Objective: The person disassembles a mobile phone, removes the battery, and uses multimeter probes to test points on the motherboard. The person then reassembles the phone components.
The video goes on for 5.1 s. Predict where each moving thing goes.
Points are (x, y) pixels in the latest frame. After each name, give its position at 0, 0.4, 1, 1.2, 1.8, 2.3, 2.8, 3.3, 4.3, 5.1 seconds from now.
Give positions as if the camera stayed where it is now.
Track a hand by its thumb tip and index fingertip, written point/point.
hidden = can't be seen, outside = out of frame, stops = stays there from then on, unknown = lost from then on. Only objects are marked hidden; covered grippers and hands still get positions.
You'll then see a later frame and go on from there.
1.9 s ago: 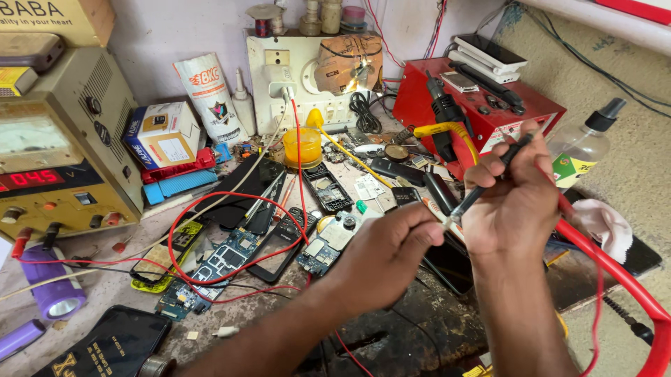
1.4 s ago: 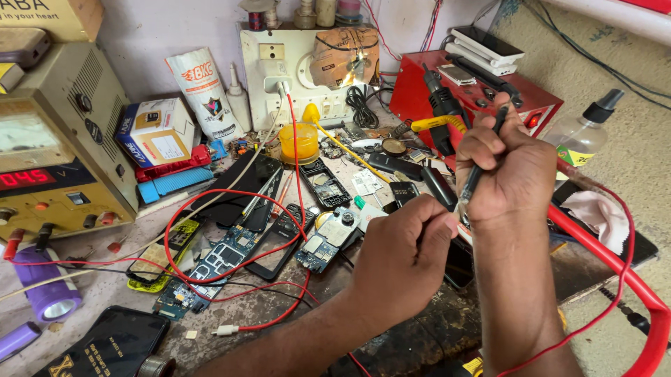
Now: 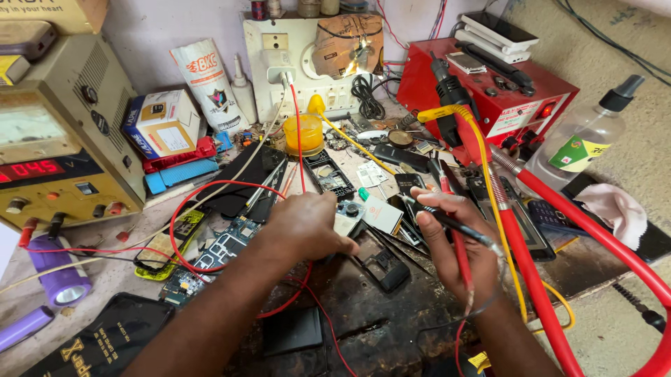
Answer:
black test probe: (453, 224) (464, 220) (506, 254) (518, 266) (551, 298) (553, 321) (518, 306) (524, 316) (537, 326) (532, 330)
red test probe: (457, 239) (469, 242) (506, 272) (512, 284) (553, 305) (597, 280) (585, 167) (485, 163) (459, 160) (429, 171)
blue phone motherboard with screen: (348, 218) (350, 207) (392, 157) (391, 183) (397, 237) (411, 262) (417, 276) (421, 272) (431, 289) (427, 284)
left hand: (355, 253)/(322, 221) (369, 214)/(358, 204) (409, 199)/(408, 151) (416, 223)/(400, 181) (423, 245)/(438, 231) (428, 271)/(443, 244) (416, 281)/(447, 258) (410, 285)/(444, 265) (438, 298)/(455, 275) (398, 299)/(454, 274)
right hand: (422, 217)/(424, 201) (439, 214)/(436, 201) (479, 252)/(494, 232) (491, 268)/(502, 240) (542, 311)/(537, 282) (573, 246)/(563, 197) (570, 189)/(543, 160) (484, 186)/(458, 148) (466, 190)/(439, 160) (437, 191)/(420, 203)

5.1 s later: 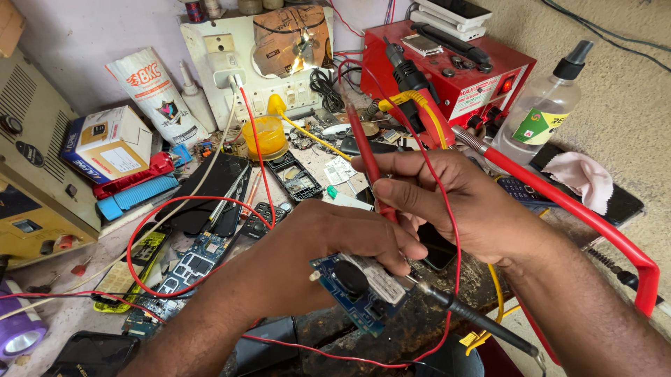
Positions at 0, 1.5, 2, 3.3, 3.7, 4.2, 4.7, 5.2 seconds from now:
black test probe: (477, 318) (426, 281) (376, 207) hidden (362, 201) (358, 201) stops
red test probe: (369, 165) (333, 163) (253, 159) (241, 198) (240, 199) hidden hidden hidden
blue phone motherboard with screen: (364, 288) (338, 238) (302, 184) (308, 190) stops
left hand: (347, 304)/(397, 271) (348, 248)/(364, 238) (319, 207)/(299, 202) (325, 219)/(319, 203) (326, 222)/(322, 203) (326, 223)/(322, 197) stops
right hand: (378, 186)/(365, 199) (347, 186)/(329, 181) (392, 151)/(381, 131) (340, 210)/(334, 187) (333, 211)/(328, 198) (335, 209)/(332, 192) (332, 211)/(325, 192) (334, 211)/(326, 190)

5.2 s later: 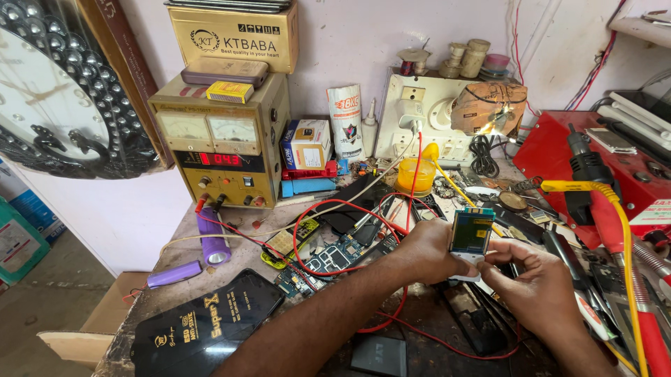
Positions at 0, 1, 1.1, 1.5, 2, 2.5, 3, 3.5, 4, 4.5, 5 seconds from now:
black test probe: (513, 268) hidden hidden hidden outside outside outside outside outside (637, 308) (582, 284)
red test probe: hidden (419, 214) (441, 209) (561, 236) (562, 229) (552, 227) (550, 230) (546, 233) (546, 237) (510, 213) (454, 211)
blue phone motherboard with screen: (470, 240) (493, 249) (514, 261) outside outside (568, 360) (559, 357) (562, 356) (558, 352) (538, 278) (512, 248)
left hand: (473, 280)/(472, 252) (490, 279)/(481, 254) (508, 286)/(499, 263) (566, 344)/(586, 336) (589, 345)/(617, 344) (554, 329)/(607, 336) (554, 337)/(601, 334) (550, 341)/(600, 334) (556, 354)/(595, 329) (546, 294)/(564, 275) (525, 273)/(499, 271)
right hand: (484, 268)/(482, 247) (514, 273)/(509, 264) (548, 264)/(533, 245) (585, 266)/(552, 250) (588, 267)/(566, 242) (574, 264)/(558, 236) (574, 263)/(554, 237) (568, 266)/(539, 249) (572, 261)/(547, 236) (651, 270)/(647, 244) (556, 280)/(553, 257)

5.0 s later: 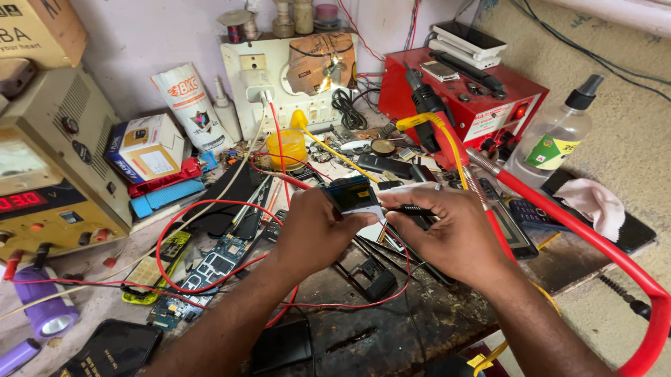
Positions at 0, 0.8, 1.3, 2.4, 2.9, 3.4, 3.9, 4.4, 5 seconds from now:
black test probe: (416, 212) (472, 258) (478, 260) (472, 266) (472, 268) (472, 271) (471, 272) (469, 271) (464, 274)
red test probe: (296, 182) (350, 177) (365, 167) (361, 165) (363, 166) (360, 167) (361, 167) (359, 171) (351, 180)
blue phone motherboard with screen: (354, 201) (394, 279) (395, 286) (382, 272) stops
left hand: (372, 220)/(354, 225) (384, 281)/(418, 245) (386, 262)/(419, 248) (387, 268)/(413, 244) (387, 268)/(411, 245) (391, 272)/(413, 243) (387, 272)/(409, 245) (386, 272)/(409, 243) (381, 272)/(410, 245)
right hand: (393, 218)/(386, 198) (378, 204)/(362, 178) (385, 191)/(368, 157) (382, 192)/(367, 166) (382, 192)/(369, 166) (384, 193)/(369, 167) (383, 194)/(369, 168) (380, 194)/(367, 172) (377, 206)/(362, 188)

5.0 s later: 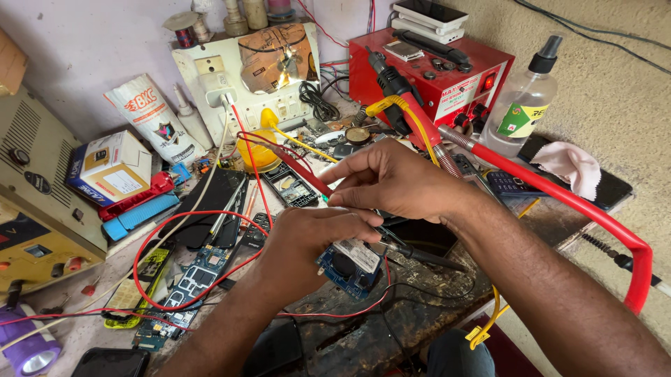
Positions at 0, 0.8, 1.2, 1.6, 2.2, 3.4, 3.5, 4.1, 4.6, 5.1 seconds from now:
black test probe: (430, 258) (377, 209) (361, 203) (356, 207) (355, 209) (348, 201) stops
red test probe: (309, 178) (241, 194) (229, 222) (226, 228) (225, 227) (239, 224) stops
blue phone motherboard with screen: (351, 266) (314, 206) (307, 195) (308, 198) (310, 200) (315, 189) stops
left hand: (350, 267)/(374, 236) (335, 216)/(333, 207) (327, 216)/(318, 203) (325, 222)/(314, 211) (325, 223)/(307, 217) (325, 221)/(304, 208) stops
right hand: (338, 201)/(323, 184) (361, 179)/(350, 161) (344, 212)/(335, 197) (335, 218)/(330, 207) (333, 220)/(325, 209) (328, 212)/(334, 197) (328, 212)/(335, 196) (331, 211)/(338, 196) stops

